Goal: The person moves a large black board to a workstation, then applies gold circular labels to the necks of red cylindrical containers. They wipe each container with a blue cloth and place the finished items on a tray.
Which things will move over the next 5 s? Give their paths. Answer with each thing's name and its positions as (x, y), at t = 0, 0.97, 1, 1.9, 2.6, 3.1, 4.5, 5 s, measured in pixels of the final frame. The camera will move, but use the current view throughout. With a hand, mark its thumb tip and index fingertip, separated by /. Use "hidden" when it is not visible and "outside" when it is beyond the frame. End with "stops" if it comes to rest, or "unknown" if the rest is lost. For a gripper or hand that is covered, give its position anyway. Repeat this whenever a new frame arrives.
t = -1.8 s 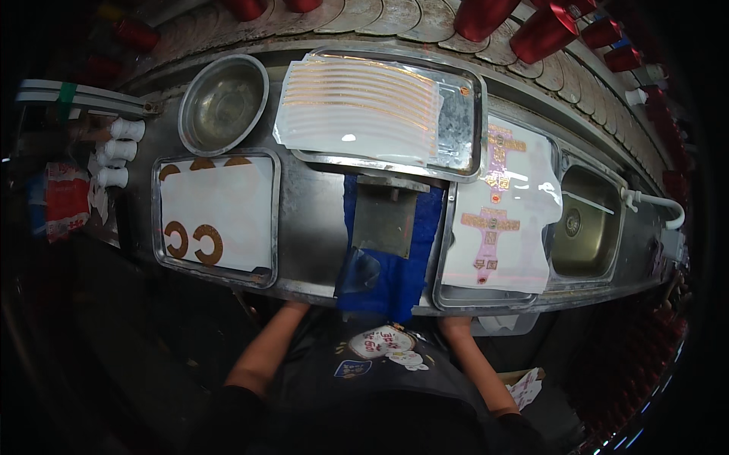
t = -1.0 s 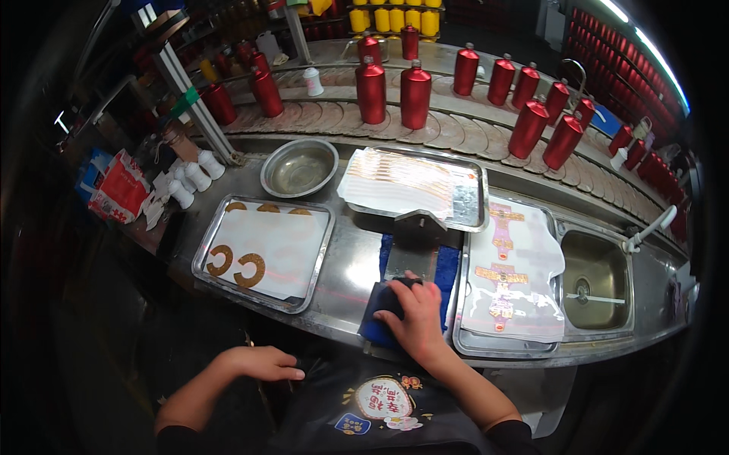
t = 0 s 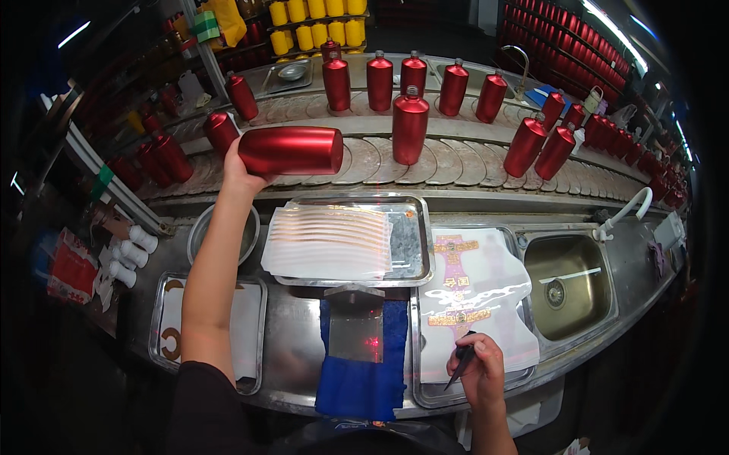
red metallic bottle: (289, 151) (244, 317) (241, 317) (288, 333) (297, 339) (251, 315) (246, 345) (250, 340)
gold C-shaped label: (189, 350) (189, 350) (189, 350) (189, 350) (189, 294) (168, 297) (265, 354) (266, 350)
left hand: (245, 132)/(260, 132) (247, 325)/(232, 292) (249, 333)/(224, 293) (185, 321)/(166, 304) (187, 291)/(180, 281) (172, 294)/(162, 289) (232, 359)/(216, 320) (239, 357)/(223, 314)
right hand: (474, 346)/(459, 342) (259, 365)/(262, 311) (261, 363)/(265, 312) (324, 356)/(331, 315) (343, 357)/(350, 322) (222, 399)/(220, 378) (261, 349)/(265, 306) (258, 348)/(262, 300)

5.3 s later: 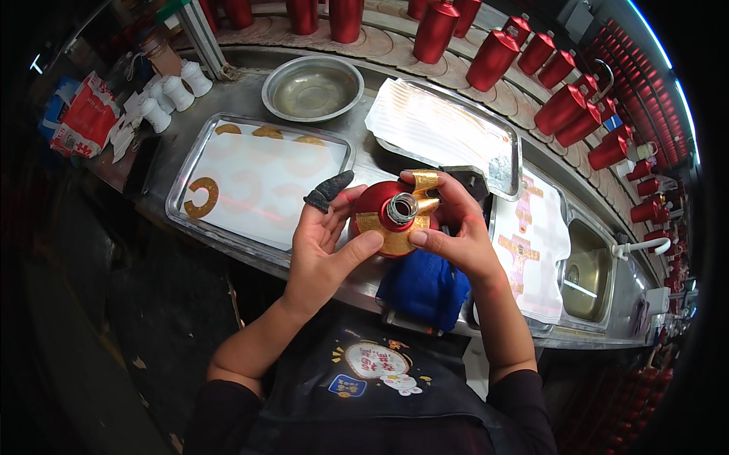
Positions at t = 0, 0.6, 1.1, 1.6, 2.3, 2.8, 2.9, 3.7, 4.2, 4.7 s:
red metallic bottle: (382, 218) (382, 218) (379, 216) (386, 209) (378, 196) (382, 211) (380, 213) (376, 228) (370, 230) (365, 235)
gold C-shaped label: (398, 234) (396, 234) (401, 233) (404, 222) (390, 204) (384, 216) (381, 219) (375, 233) (367, 239) (363, 244)
left hand: (379, 234)/(352, 177) (374, 242)/(348, 182) (398, 244)/(359, 179) (379, 248)/(366, 212) (405, 256)/(380, 243) (398, 256)/(379, 173) (394, 257)/(374, 174) (359, 282)/(376, 178) (376, 259)/(377, 195) (380, 261)/(374, 200)
right hand: (414, 231)/(412, 172) (406, 242)/(405, 177) (405, 241)/(408, 173) (404, 234)/(409, 160) (413, 195)/(403, 148) (409, 213)/(407, 158) (406, 226)/(405, 163) (419, 227)/(421, 179) (404, 239)/(402, 202) (402, 223)/(398, 209)

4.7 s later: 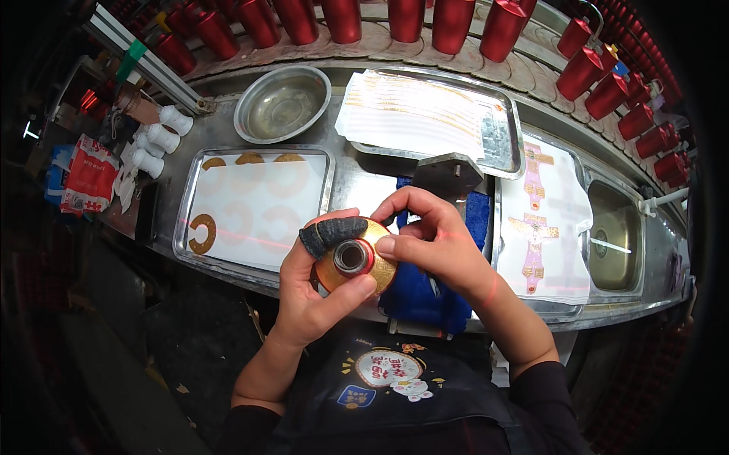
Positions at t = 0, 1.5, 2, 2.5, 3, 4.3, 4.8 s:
red metallic bottle: (354, 258) (385, 251) (387, 242) (392, 244) (388, 246) (371, 249) (380, 248)
dark blue scraper: hidden (392, 288) (384, 295) (379, 290) (378, 291) (417, 234) (409, 202)
gold C-shaped label: (358, 266) (391, 256) (394, 245) (400, 246) (395, 247) (372, 255) (385, 254)
left hand: (368, 284)/(355, 222) (395, 290)/(356, 227) (408, 272)/(345, 233) (399, 291)/(364, 226) (407, 285)/(356, 218) (384, 294)/(354, 221) (380, 298)/(367, 255)
right hand: (389, 240)/(385, 225) (397, 320)/(379, 314) (386, 326)/(365, 322) (398, 301)/(379, 305) (394, 302)/(378, 302) (408, 229)/(419, 209) (389, 194)/(397, 179)

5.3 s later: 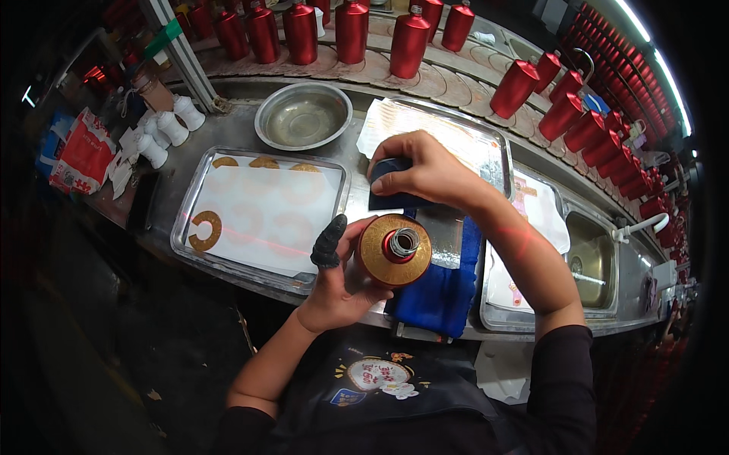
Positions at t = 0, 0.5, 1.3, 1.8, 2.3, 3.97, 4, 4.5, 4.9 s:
red metallic bottle: (391, 250) (392, 251) (441, 280) (436, 280) (444, 249) (444, 249) (444, 249) (448, 237) (443, 231)
dark blue scraper: (392, 185) (430, 266) (481, 299) (480, 297) (485, 306) hidden hidden hidden (495, 319)
gold C-shaped label: (395, 257) (396, 255) (454, 227) (443, 227) (449, 219) hidden hidden hidden hidden
thin gold strip label: hidden hidden hidden hidden hidden (438, 306) (438, 304) (452, 293) (463, 288)
left hand: (393, 296)/(353, 219) (394, 292)/(385, 240) (475, 270)/(429, 232) (470, 268)/(420, 242) (383, 145)/(354, 142) (410, 299)/(392, 262) (414, 302)/(398, 257) (437, 299)/(426, 238) (447, 282)/(411, 226)
right hand: (375, 194)/(373, 179) (431, 286)/(429, 276) (462, 300)/(473, 264) (459, 299)/(466, 263) (476, 277)/(480, 247) (465, 308)/(469, 311) (466, 306)/(470, 310) (471, 291)/(474, 292) (479, 289)/(486, 293)

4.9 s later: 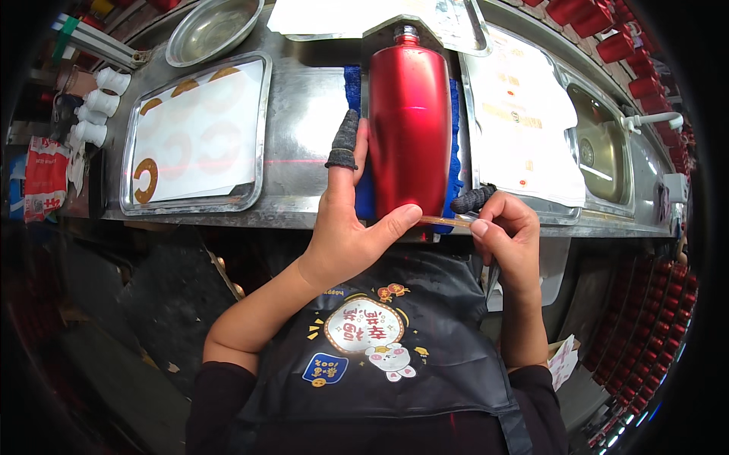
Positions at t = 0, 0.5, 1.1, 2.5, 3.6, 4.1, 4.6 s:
red metallic bottle: (409, 129) (402, 132) hidden (399, 137) (393, 138) stops
dark blue scraper: (490, 276) (483, 284) (484, 282) (467, 285) (459, 290) hidden hidden
thin gold strip label: (442, 222) (420, 226) (424, 227) (413, 231) (401, 235) (408, 237) (423, 235)
left hand: (414, 212)/(356, 125) (376, 197)/(339, 124) unknown
right hand: (472, 224)/(483, 230) (461, 222)/(473, 229) (461, 227)/(472, 235) (448, 233)/(461, 240) (434, 239)/(446, 243) (450, 246)/(461, 252) (436, 237)/(446, 241)

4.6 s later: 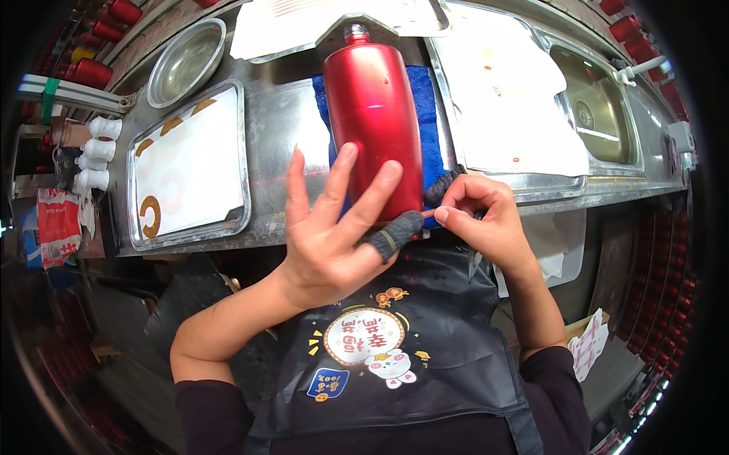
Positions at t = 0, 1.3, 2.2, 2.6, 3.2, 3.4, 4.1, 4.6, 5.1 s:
dark blue scraper: hidden hidden hidden hidden hidden hidden (471, 273) (460, 272) (472, 288)
thin gold strip label: (426, 213) hidden (421, 217) (390, 224) (410, 218) (408, 219) (400, 223) (388, 223) (391, 231)
left hand: (381, 235)/(401, 217) (397, 223)/(409, 208) (378, 236)/(389, 223) (380, 235)/(369, 190) (364, 237)/(376, 217) (389, 232)/(401, 215) (361, 245)/(363, 222) (386, 224)/(377, 180) (359, 252)/(344, 219)
right hand: (440, 212)/(451, 214) (436, 210)/(444, 210) (438, 217)/(446, 218) (431, 225)/(437, 224) (442, 216)/(448, 215) (436, 214)/(441, 213) (436, 223)/(444, 223) (422, 221)/(430, 220) (439, 235)/(446, 236)

